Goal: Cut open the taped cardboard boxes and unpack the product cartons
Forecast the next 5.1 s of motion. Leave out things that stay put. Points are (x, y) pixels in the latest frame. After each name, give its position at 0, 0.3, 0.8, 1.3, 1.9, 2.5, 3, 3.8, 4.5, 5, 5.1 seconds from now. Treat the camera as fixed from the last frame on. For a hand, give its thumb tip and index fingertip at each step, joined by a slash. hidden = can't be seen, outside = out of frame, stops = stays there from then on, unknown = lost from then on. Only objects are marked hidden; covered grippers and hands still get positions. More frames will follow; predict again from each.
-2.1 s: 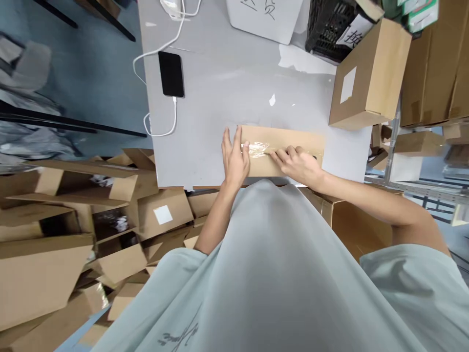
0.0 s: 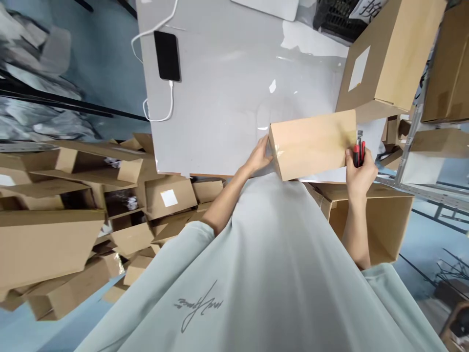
small taped cardboard box: (313, 146) (311, 148) (314, 148) (311, 147) (306, 146) (306, 148) (305, 147) (303, 152) (296, 149) (288, 140) (289, 139)
red and black utility knife: (359, 152) (357, 152) (359, 155) (356, 156) (348, 154) (297, 156) (288, 164) (277, 171) (346, 169) (338, 153) (339, 153)
left hand: (280, 155)/(274, 131) (277, 163)/(273, 126) (279, 151)/(276, 128) (280, 152)/(276, 120) (275, 155)/(273, 115) (275, 155)/(281, 126) (279, 158)/(282, 125) (273, 161)/(282, 136) (265, 152)/(270, 115) (280, 123)/(285, 100) (309, 134)/(316, 114)
right hand: (350, 150)/(355, 148) (348, 152)/(355, 149) (350, 154)/(355, 153) (348, 155)/(355, 152) (334, 158)/(352, 150) (289, 165)/(298, 149) (286, 175)/(294, 155) (280, 193)/(281, 169) (335, 174)/(352, 161) (330, 159)/(342, 144) (333, 160)/(343, 145)

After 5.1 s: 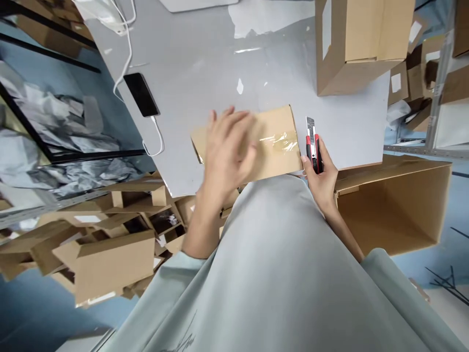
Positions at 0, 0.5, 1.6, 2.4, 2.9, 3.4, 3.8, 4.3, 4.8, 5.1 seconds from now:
small taped cardboard box: (248, 147) (250, 147) (239, 150) (230, 157) (251, 146) (249, 148) (236, 152) (231, 149) (246, 147) (254, 145)
red and black utility knife: (313, 147) (311, 152) (304, 160) (298, 146) (324, 136) (309, 123) (228, 158) (224, 155) (250, 149) (297, 145)
left hand: (253, 142)/(254, 116) (291, 142)/(291, 117) (292, 145)/(294, 119) (227, 165)/(222, 128) (201, 172)/(181, 134) (227, 170)/(205, 133) (218, 177)/(214, 137) (218, 178)/(215, 138) (222, 174)/(214, 138) (226, 173)/(212, 138)
right hand: (305, 158)/(318, 134) (310, 162)/(310, 142) (299, 180)/(308, 152) (291, 142)/(295, 148) (311, 140)/(316, 146) (297, 136)/(306, 130) (233, 164)/(229, 153) (227, 157)/(227, 150) (257, 151)/(256, 149) (306, 146)/(300, 144)

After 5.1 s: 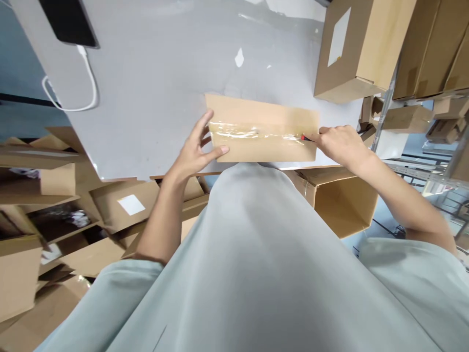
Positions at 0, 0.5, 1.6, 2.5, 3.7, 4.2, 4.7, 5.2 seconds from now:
small taped cardboard box: (262, 130) (256, 132) (286, 142) (266, 142) (257, 143) (261, 144) (265, 143) (255, 132)
red and black utility knife: (306, 138) (339, 135) (333, 143) (242, 166) (230, 151) (241, 184) (317, 163) (312, 152)
left hand: (228, 154)/(212, 111) (221, 149)/(196, 106) (241, 148)/(241, 138) (226, 129)/(226, 116) (228, 127)/(226, 114) (227, 125)/(230, 112) (227, 147)/(225, 112) (226, 108)/(208, 69)
right hand: (317, 140)/(307, 137) (331, 140)/(329, 139) (325, 147)/(326, 144) (243, 180)/(243, 154) (237, 187)/(237, 149) (245, 202)/(247, 173) (310, 174)/(322, 152) (307, 158)/(310, 145)

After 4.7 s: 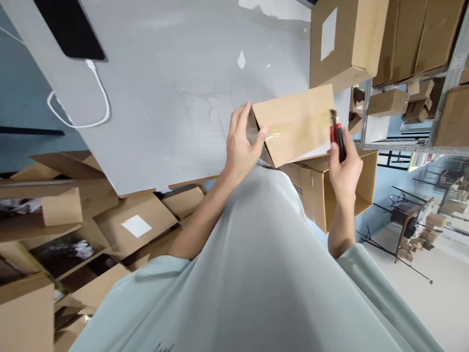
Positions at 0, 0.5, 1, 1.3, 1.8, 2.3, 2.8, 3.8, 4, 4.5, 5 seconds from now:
small taped cardboard box: (293, 125) (280, 118) (293, 115) (292, 116) (284, 117) (282, 122) (283, 118) (280, 118) (280, 117) (279, 116) (284, 113)
red and black utility knife: (337, 137) (324, 133) (317, 128) (324, 132) (322, 135) (325, 134) (327, 143) (323, 136) (325, 133) (327, 136) (324, 125)
left hand: (266, 131)/(255, 103) (260, 97)/(242, 64) (325, 117)/(318, 106) (322, 120)/(317, 107) (325, 121)/(322, 108) (328, 127)/(324, 117) (325, 122)/(324, 111) (322, 120)/(316, 111) (323, 121)/(317, 111) (319, 120)/(312, 110) (326, 115)/(313, 108)
right hand: (334, 146)/(338, 128) (323, 137)/(320, 129) (317, 139)/(316, 123) (327, 140)/(321, 126) (325, 147)/(322, 132) (327, 144)/(326, 130) (330, 155)/(330, 139) (322, 156)/(328, 130) (326, 151)/(328, 128) (332, 150)/(328, 131) (323, 143)/(325, 120)

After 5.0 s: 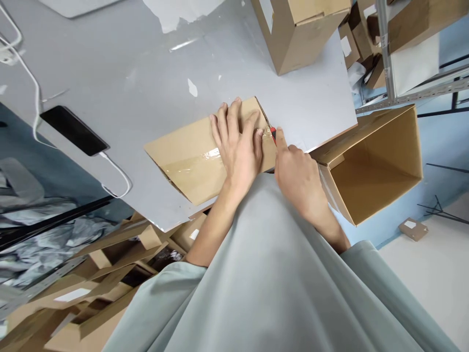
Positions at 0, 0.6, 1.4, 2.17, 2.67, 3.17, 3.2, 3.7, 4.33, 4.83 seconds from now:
small taped cardboard box: (209, 150) (208, 150) (213, 153) (212, 151) (213, 148) (219, 150) (219, 151) (218, 144) (206, 160) (233, 148)
red and black utility knife: (274, 134) (281, 149) (286, 160) (280, 150) (282, 150) (292, 120) (293, 118) (290, 106) (278, 124) (296, 111)
left hand: (262, 128)/(259, 114) (266, 127)/(263, 113) (263, 132)/(260, 112) (260, 130)/(258, 109) (258, 125)/(255, 107) (263, 133)/(254, 116) (263, 133)/(254, 116) (260, 122)/(249, 111) (152, 167)/(134, 165) (151, 163)/(174, 165)
right hand: (279, 159)/(276, 126) (294, 175)/(284, 141) (294, 185)/(290, 156) (290, 175)/(285, 147) (287, 165)/(286, 146) unknown

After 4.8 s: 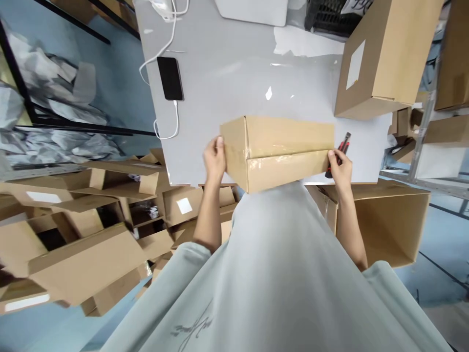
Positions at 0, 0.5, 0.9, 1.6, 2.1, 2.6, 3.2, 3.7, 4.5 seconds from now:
small taped cardboard box: (278, 153) (286, 152) (287, 152) (284, 150) (284, 145) (284, 139) (283, 144) (291, 143) (294, 142)
red and black utility knife: (341, 152) (352, 153) (338, 153) hidden hidden (334, 159) hidden hidden hidden
green product carton: hidden hidden hidden hidden (308, 157) (308, 157) (308, 157) (308, 157) (317, 152)
left hand: (221, 133)/(227, 141) (235, 130)/(241, 136) (280, 159)/(281, 146) (270, 176)/(275, 181) (268, 183)/(275, 190) (271, 179)/(275, 186) (297, 161)/(310, 144) (296, 166)/(301, 146) (311, 156)/(317, 145)
right hand: (329, 151)/(327, 150) (346, 153)/(343, 147) (330, 163)/(333, 155) (300, 153)/(294, 136) (312, 124)/(302, 117) (304, 93)/(296, 94) (305, 163)/(301, 150) (328, 163)/(323, 156) (335, 165)/(330, 158)

